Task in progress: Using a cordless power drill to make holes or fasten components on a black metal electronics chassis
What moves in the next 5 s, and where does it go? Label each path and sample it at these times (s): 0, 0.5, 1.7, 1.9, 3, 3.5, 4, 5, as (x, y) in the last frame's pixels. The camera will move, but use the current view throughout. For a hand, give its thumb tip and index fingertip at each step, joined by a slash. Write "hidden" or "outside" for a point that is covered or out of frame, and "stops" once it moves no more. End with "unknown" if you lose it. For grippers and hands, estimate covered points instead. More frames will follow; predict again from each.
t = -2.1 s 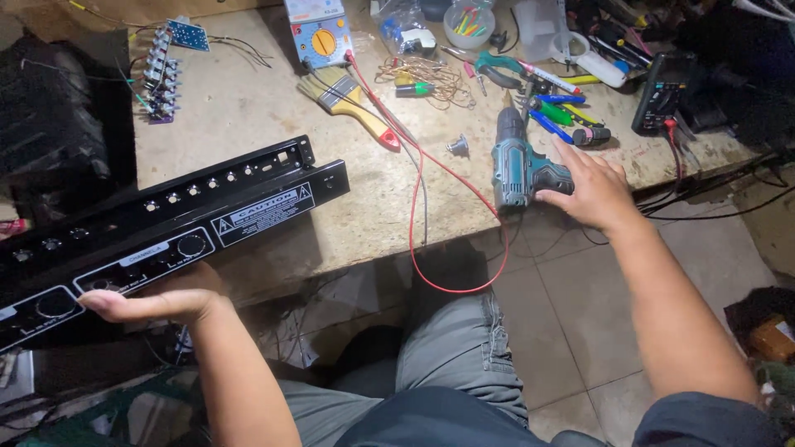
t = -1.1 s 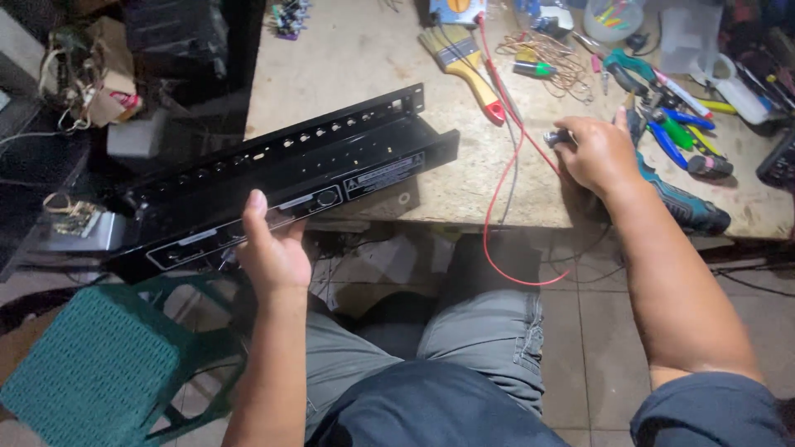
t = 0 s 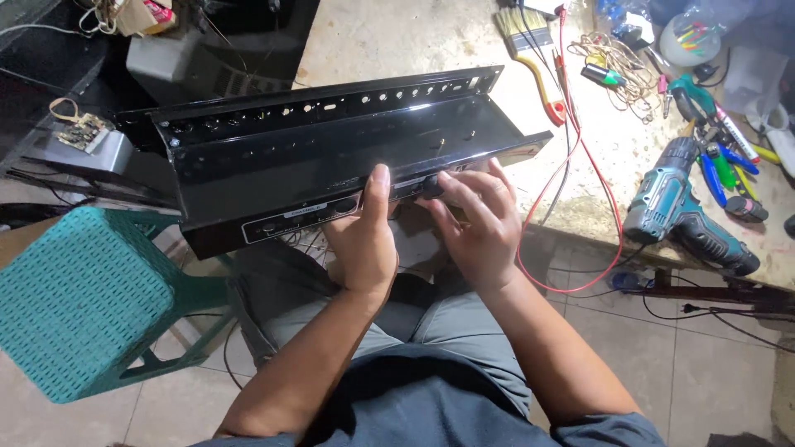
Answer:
black metal electronics chassis: (333, 155) (366, 144) (381, 153) stops
left hand: (382, 173)/(339, 164) (369, 167)/(359, 174) (397, 206)/(397, 196) (398, 202)/(400, 194) (403, 203)/(416, 174) (406, 201)/(420, 172) stops
right hand: (427, 197)/(440, 178) (421, 189)/(424, 174) (416, 202)/(433, 194) (417, 200)/(434, 193) (415, 200)/(436, 187) (419, 197)/(437, 187) (418, 195)/(437, 189) (418, 203)/(438, 193)

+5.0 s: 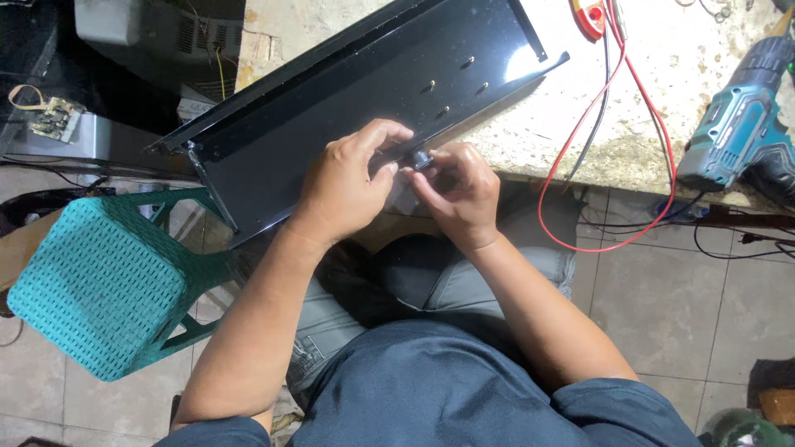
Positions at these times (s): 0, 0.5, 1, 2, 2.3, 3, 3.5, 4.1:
black metal electronics chassis: (358, 114) (358, 113) (361, 112) (366, 82) (365, 85) (362, 98) stops
teal cordless drill: (738, 130) (738, 130) (738, 130) (738, 130) (738, 130) (503, 268) (470, 230) (466, 218)
small round panel connector: (420, 160) (418, 155) (419, 160) (642, 101) stops
left hand: (394, 170)/(409, 135) (393, 167)/(409, 133) (390, 169)/(400, 117) (396, 146)/(418, 114) (398, 148)/(417, 116) (383, 161)/(385, 126) (370, 145)/(375, 127) (370, 132)/(374, 128)
right hand: (409, 172)/(433, 158) (408, 165)/(428, 153) (411, 167)/(434, 155) (764, 156)/outside (744, 183)/(788, 109) (480, 294)/(499, 273) (448, 243)/(462, 233) (448, 232)/(457, 229)

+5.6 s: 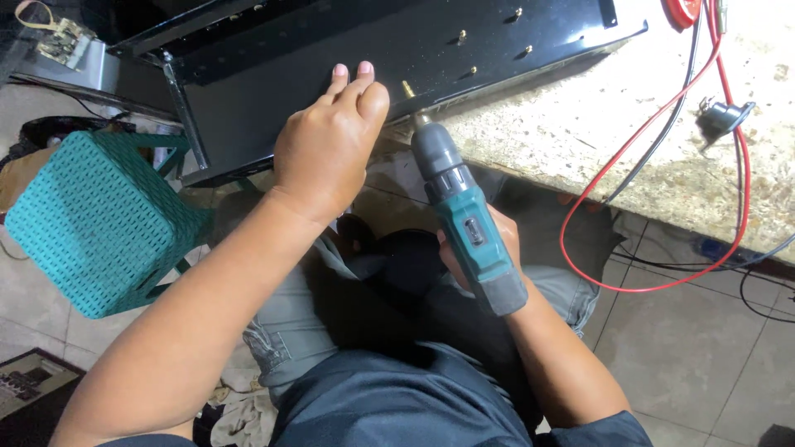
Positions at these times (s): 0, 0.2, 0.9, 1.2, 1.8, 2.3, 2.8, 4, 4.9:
black metal electronics chassis: (379, 68) (379, 68) (377, 66) (374, 66) (375, 65) (377, 60) (375, 69) (360, 68) (360, 61)
teal cordless drill: (470, 223) (469, 224) (465, 223) (470, 224) (472, 224) (473, 219) (492, 207) (488, 221) (582, 260)
left hand: (337, 127)/(371, 100) (337, 129)/(372, 102) (339, 131)/(372, 101) (338, 128)/(373, 102) (356, 116)/(371, 102) (345, 121)/(372, 102) (355, 118)/(376, 97) (371, 104)/(376, 95) (449, 288)/(457, 265)
right hand: (444, 228)/(451, 236) (445, 232)/(446, 237) (444, 227)/(455, 240) (443, 233)/(443, 235) (443, 230)/(444, 238) (442, 229)/(440, 234) (440, 232)/(438, 218) (444, 258)/(435, 206) (536, 310)/(512, 245)

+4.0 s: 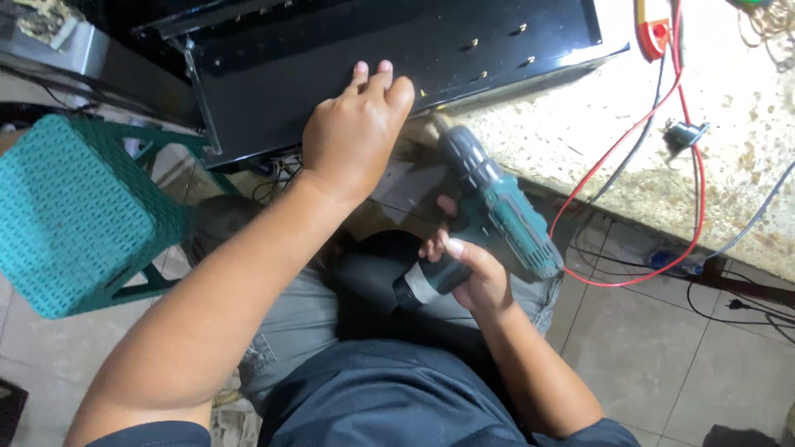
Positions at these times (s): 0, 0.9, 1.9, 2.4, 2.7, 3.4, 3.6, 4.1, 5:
teal cordless drill: (491, 214) (582, 245) (520, 256) (507, 252) (499, 236) (485, 207) (478, 208) (480, 213) (468, 215)
left hand: (389, 100)/(396, 91) (462, 269)/(466, 250) (430, 325)/(434, 272) (428, 109)/(438, 86) (426, 100)/(425, 79) (389, 138)/(391, 112) (384, 124)/(388, 111) (385, 103)/(390, 105) (370, 115)/(389, 98)
right hand: (451, 245)/(440, 200) (541, 288)/(519, 230) (459, 283)/(462, 251) (446, 267)/(448, 266) (450, 249)/(451, 255) (426, 223)/(433, 182) (419, 218)/(429, 186) (427, 219)/(430, 217) (425, 229)/(427, 224)

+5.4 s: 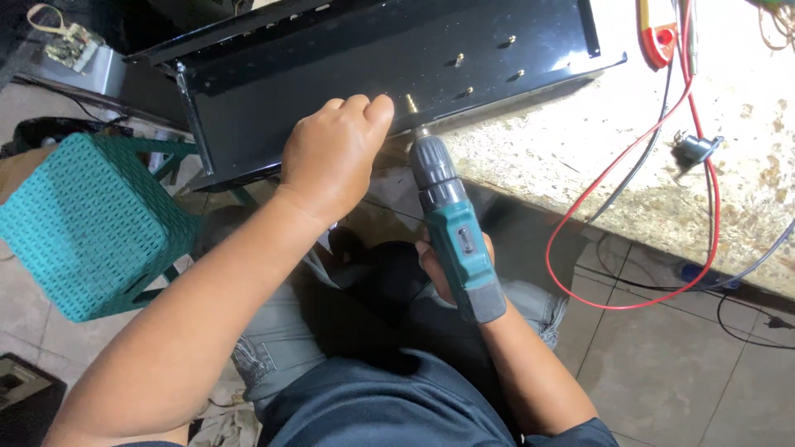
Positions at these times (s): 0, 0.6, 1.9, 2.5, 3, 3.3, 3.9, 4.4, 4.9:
black metal electronics chassis: (375, 81) (393, 54) (372, 89) (372, 89) (372, 89) (372, 89) (372, 89) (379, 76) (386, 73)
teal cordless drill: (457, 233) (466, 272) (758, 390) (747, 375) (733, 393) (685, 375) (498, 316) (490, 278) (484, 259)
left hand: (352, 140)/(375, 121) (364, 151)/(381, 119) outside/(594, 364) outside/(601, 358) outside/(583, 369) outside/(561, 367) (408, 124)/(412, 106) (423, 119)/(420, 129) (404, 121)/(402, 129)
right hand: (422, 243)/(424, 245) (439, 280)/(453, 286) (739, 388)/(702, 308) (715, 386)/(693, 328) (692, 415)/(677, 385) (635, 415)/(622, 345) (439, 323)/(440, 321) (441, 289)/(444, 289) (434, 273)/(441, 272)

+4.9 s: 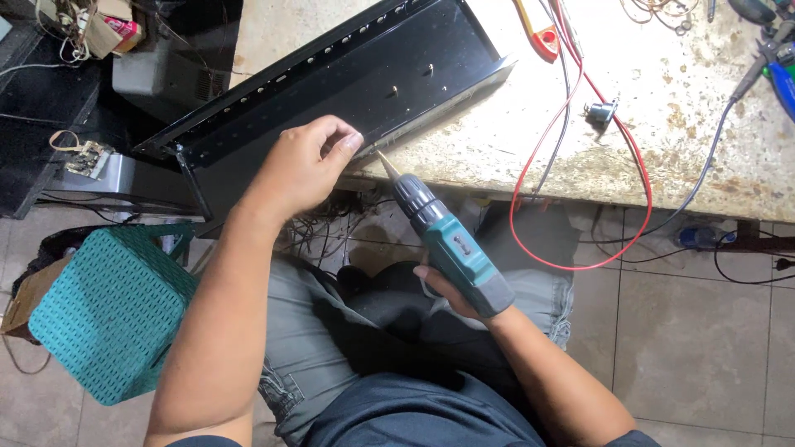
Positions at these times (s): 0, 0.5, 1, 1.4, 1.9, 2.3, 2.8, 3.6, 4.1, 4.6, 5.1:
teal cordless drill: (456, 246) (431, 228) (432, 229) (437, 230) (439, 231) (440, 230) (549, 265) (530, 360) (586, 426) outside outside
left hand: (353, 142)/(355, 150) (340, 193)/(334, 124) (316, 165)/(331, 131) (313, 164)/(327, 128) (310, 169)/(327, 124) (304, 172)/(326, 124) (377, 192)/(355, 129) (566, 351)/(572, 331) (559, 408)/(583, 388) unknown
right hand: (416, 268)/(422, 267) (401, 251)/(410, 246) (408, 242)/(418, 240) (403, 246)/(410, 239) (403, 251)/(402, 246) (407, 252)/(401, 237) (501, 295)/(477, 278) (548, 393)/(588, 333) outside/(634, 435) outside outside

